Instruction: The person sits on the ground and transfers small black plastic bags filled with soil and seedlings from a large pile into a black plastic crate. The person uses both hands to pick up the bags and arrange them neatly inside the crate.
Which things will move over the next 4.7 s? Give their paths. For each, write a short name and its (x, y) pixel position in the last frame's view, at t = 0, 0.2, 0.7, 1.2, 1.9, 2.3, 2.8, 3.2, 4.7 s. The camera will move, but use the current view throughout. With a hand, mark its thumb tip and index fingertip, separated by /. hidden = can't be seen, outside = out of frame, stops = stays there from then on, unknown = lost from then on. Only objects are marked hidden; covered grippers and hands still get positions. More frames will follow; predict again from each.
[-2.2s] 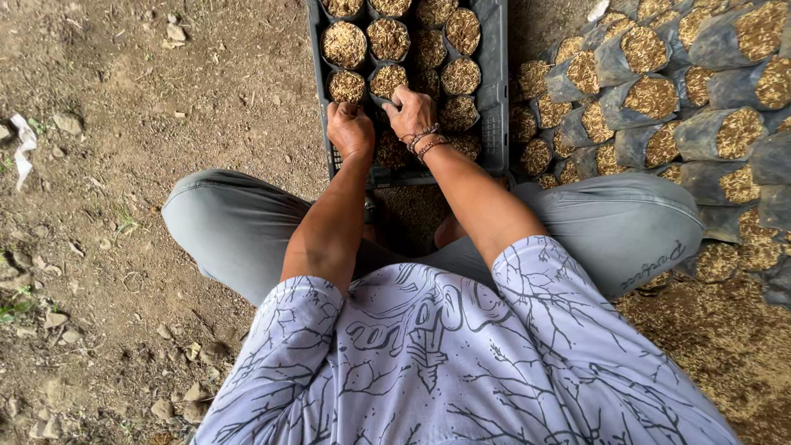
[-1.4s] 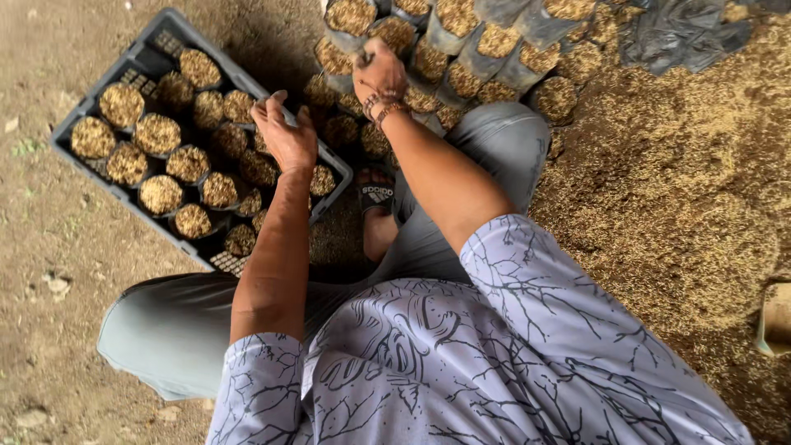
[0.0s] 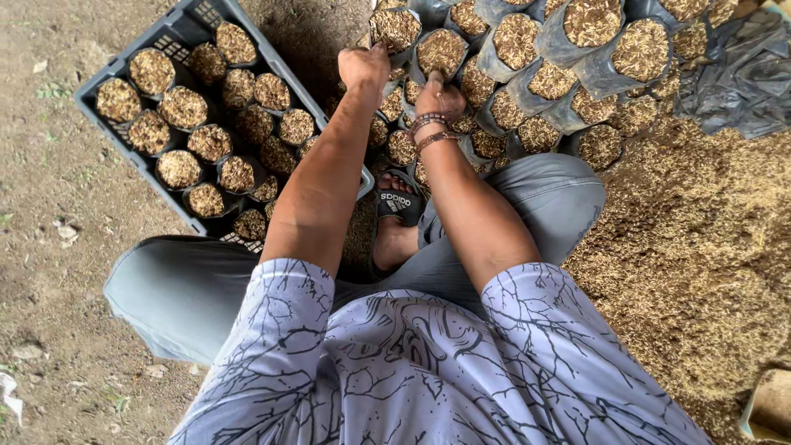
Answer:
soil-filled black plastic bag: (395, 31) (357, 48) (241, 200) (258, 239) (240, 236) (240, 231) (240, 226) stops
soil-filled black plastic bag: (440, 54) (419, 43) (282, 167) (282, 221) (268, 212) (275, 209) (284, 212) (268, 202) (268, 202)
soil-filled black plastic bag: hidden hidden hidden hidden hidden hidden hidden (373, 89) (274, 190)
soil-filled black plastic bag: hidden hidden hidden hidden hidden hidden hidden (408, 108) (311, 153)
left hand: (385, 59)/(371, 60) (346, 65)/(347, 74) (237, 216)/(231, 220) (233, 237)/(229, 243) (213, 227)/(213, 219) (259, 232)/(248, 223) (273, 214)/(257, 209) (382, 94)/(364, 96) (254, 194)/(247, 198)
right hand: (439, 71)/(429, 87) (421, 61)/(416, 70) (300, 167)/(299, 165) (301, 213)/(315, 206) (275, 197)/(287, 193) (268, 217)/(285, 207) (274, 210)/(291, 186) (418, 94)/(410, 112) (327, 154)/(334, 161)

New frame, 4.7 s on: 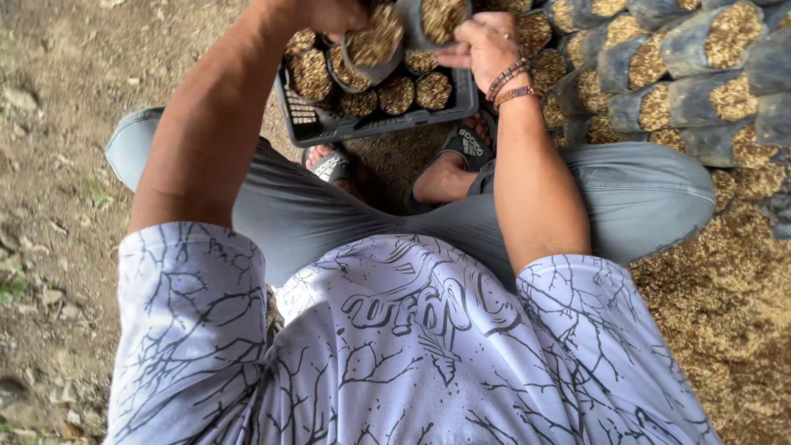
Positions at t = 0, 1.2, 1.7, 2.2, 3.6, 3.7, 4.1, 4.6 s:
soil-filled black plastic bag: (373, 40) (325, 80) (323, 85) (322, 80) (333, 89) (331, 89) (320, 107) (338, 115)
soil-filled black plastic bag: (438, 21) (382, 81) (380, 80) (371, 84) (376, 97) (376, 97) (376, 97) (383, 99)
left hand: (352, 30)/(338, 31) (291, 89)/(283, 85) (294, 89)/(281, 88) (299, 86)/(288, 87) (311, 87)/(301, 81) (308, 88)/(301, 76) (306, 93)/(307, 69) (338, 108)/(332, 95)
right hand: (461, 33)/(464, 45) (394, 77)/(406, 84) (374, 90)/(399, 53) (363, 90)/(391, 92) (353, 31)/(336, 11) (351, 27)/(337, 12) (364, 62)/(389, 36) (377, 102)/(417, 88)

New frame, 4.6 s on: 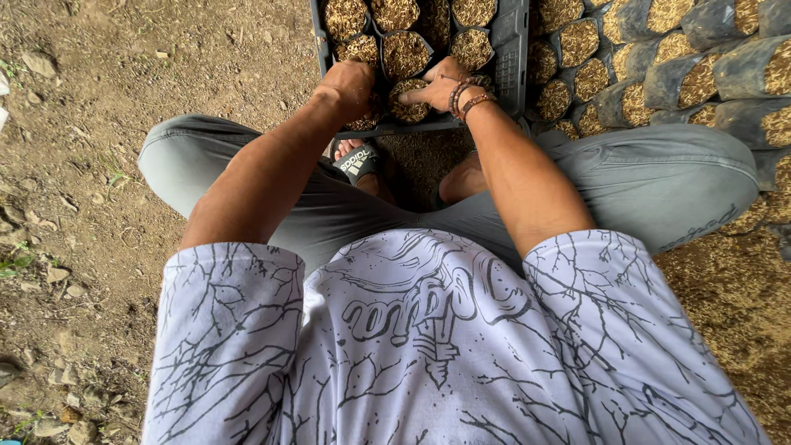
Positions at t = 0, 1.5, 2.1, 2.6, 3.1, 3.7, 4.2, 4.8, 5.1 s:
soil-filled black plastic bag: (362, 115) (375, 103) stops
soil-filled black plastic bag: (410, 100) (444, 109) (444, 109) (444, 109) (444, 109) hidden hidden hidden hidden
left hand: (363, 107)/(356, 94) (472, 55)/(468, 43) unknown
right hand: (403, 102)/(446, 90) (558, 27)/(560, 21) outside outside outside outside outside outside outside

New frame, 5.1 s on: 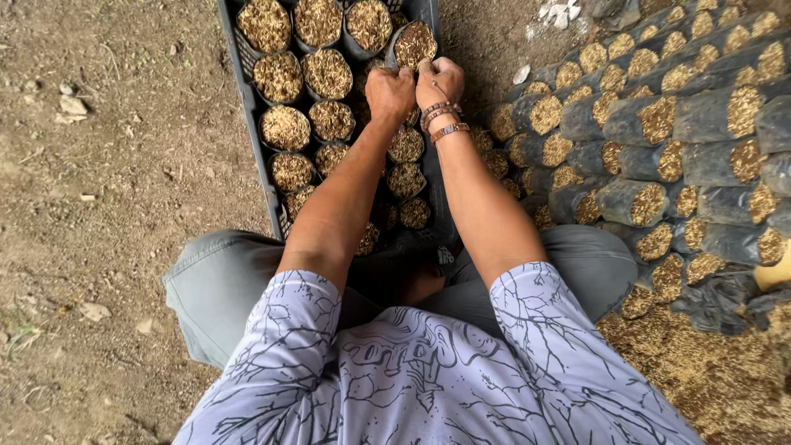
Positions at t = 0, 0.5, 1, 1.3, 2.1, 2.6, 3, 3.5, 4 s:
soil-filled black plastic bag: (413, 46) (410, 6) (416, 17) (395, 50) stops
soil-filled black plastic bag: hidden hidden hidden hidden hidden (655, 74) (499, 79) (346, 83) (354, 72)
soil-filled black plastic bag: hidden hidden hidden hidden hidden (669, 110) (544, 96) (405, 80) (396, 69)
left hand: (406, 70)/(398, 81) (403, 35)/(409, 55) (408, 35)/(413, 54) (447, 60)/(444, 64) (641, 81)/(626, 88) (622, 66)/(613, 75) (516, 43)/(499, 68) (351, 109)/(359, 120) (356, 100)/(361, 110)
right hand: (423, 61)/(429, 79) (419, 21)/(425, 39) (500, 33)/(497, 47) (625, 104)/(634, 106) (685, 145)/(678, 155) (679, 125)/(659, 128) (583, 100)/(569, 100) (422, 90)/(416, 100) (406, 82)/(403, 97)

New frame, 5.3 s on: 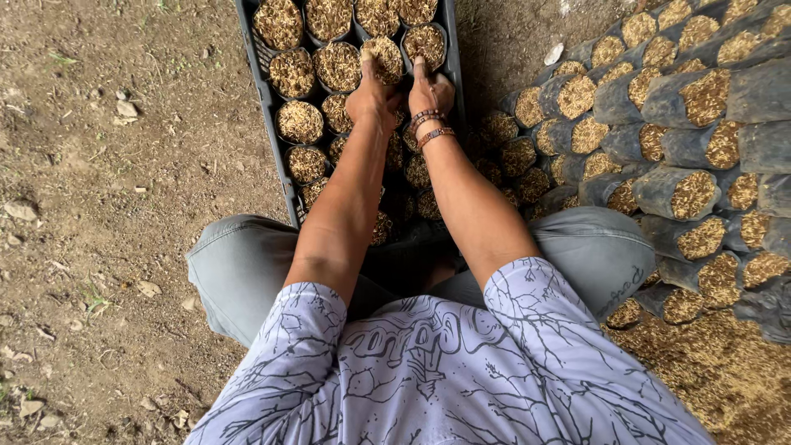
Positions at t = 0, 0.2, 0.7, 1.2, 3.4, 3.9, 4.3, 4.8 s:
soil-filled black plastic bag: hidden hidden hidden hidden hidden (781, 137) (760, 134) (697, 102)
left hand: (368, 58)/(380, 83) (372, 54)/(381, 89) (365, 72)/(385, 82) (394, 73)/(396, 77) (740, 175)/(709, 179) (728, 116)/(686, 134) (686, 116)/(670, 121) (627, 91)/(615, 95)
right hand: (420, 55)/(433, 78) (416, 56)/(428, 69) (389, 59)/(378, 56) (444, 39)/(439, 22) unknown

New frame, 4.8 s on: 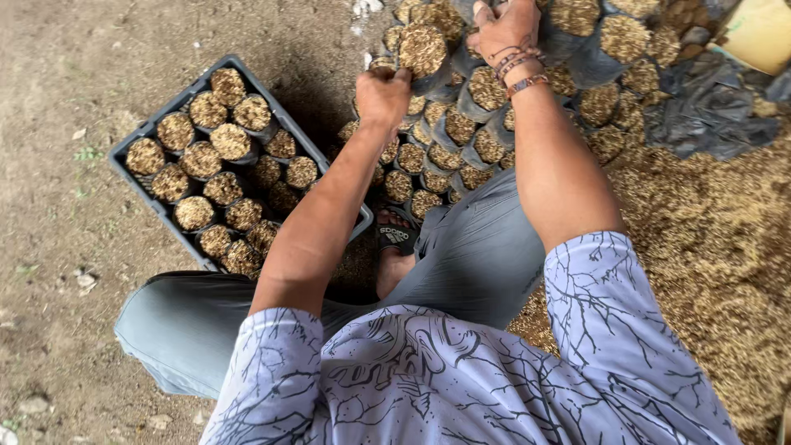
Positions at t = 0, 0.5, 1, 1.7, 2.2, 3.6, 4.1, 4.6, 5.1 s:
soil-filled black plastic bag: (423, 53) (288, 146) (264, 178) (269, 184) (258, 185) (266, 167) stops
soil-filled black plastic bag: hidden hidden (333, 91) (285, 156) (283, 156) (294, 140) stops
soil-filled black plastic bag: hidden hidden hidden hidden hidden (501, 105) (504, 96) (462, 87) (288, 166)
left hand: (403, 72)/(401, 79) (288, 163)/(293, 172) (272, 195)/(273, 199) (271, 205)/(275, 205) (263, 194)/(276, 206) (468, 102)/(454, 119) (485, 105)/(469, 111) (448, 95)/(430, 108) (294, 185)/(299, 185)
right hand: (481, 7)/(484, 12) (492, 4)/(496, 8) (340, 95)/(342, 95) (289, 179)/(293, 172) (284, 182)/(291, 171) (505, 53)/(507, 66) (554, 33)/(534, 55) (536, 24)/(525, 35) (380, 99)/(378, 107)

